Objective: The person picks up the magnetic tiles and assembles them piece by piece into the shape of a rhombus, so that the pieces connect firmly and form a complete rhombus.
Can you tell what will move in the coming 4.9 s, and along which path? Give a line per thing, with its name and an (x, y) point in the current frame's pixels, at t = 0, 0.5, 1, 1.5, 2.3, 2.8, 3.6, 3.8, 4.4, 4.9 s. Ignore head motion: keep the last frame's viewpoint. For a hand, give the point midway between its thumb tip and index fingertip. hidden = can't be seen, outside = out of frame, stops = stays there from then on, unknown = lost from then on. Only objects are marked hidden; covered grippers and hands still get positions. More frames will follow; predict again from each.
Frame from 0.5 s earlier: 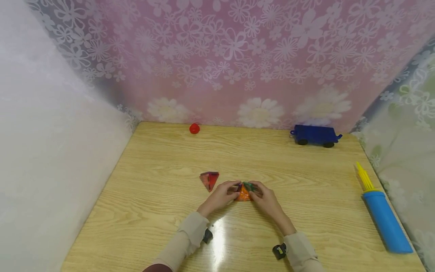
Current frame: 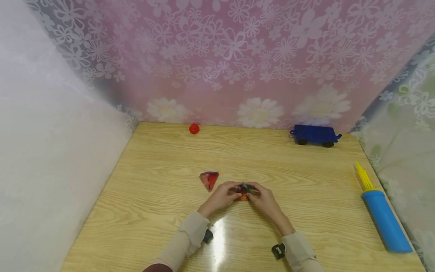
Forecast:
red magnetic tile pyramid: (209, 180) (209, 180) (209, 180) (209, 180) (212, 180) (222, 185) (229, 188) stops
left hand: (246, 188) (245, 188) (240, 183) (217, 165) (215, 176) (226, 181) (235, 185) stops
right hand: (250, 190) (248, 187) (248, 188) (248, 191) (247, 191) (248, 188) (246, 187) (246, 187) (244, 186) (241, 185)

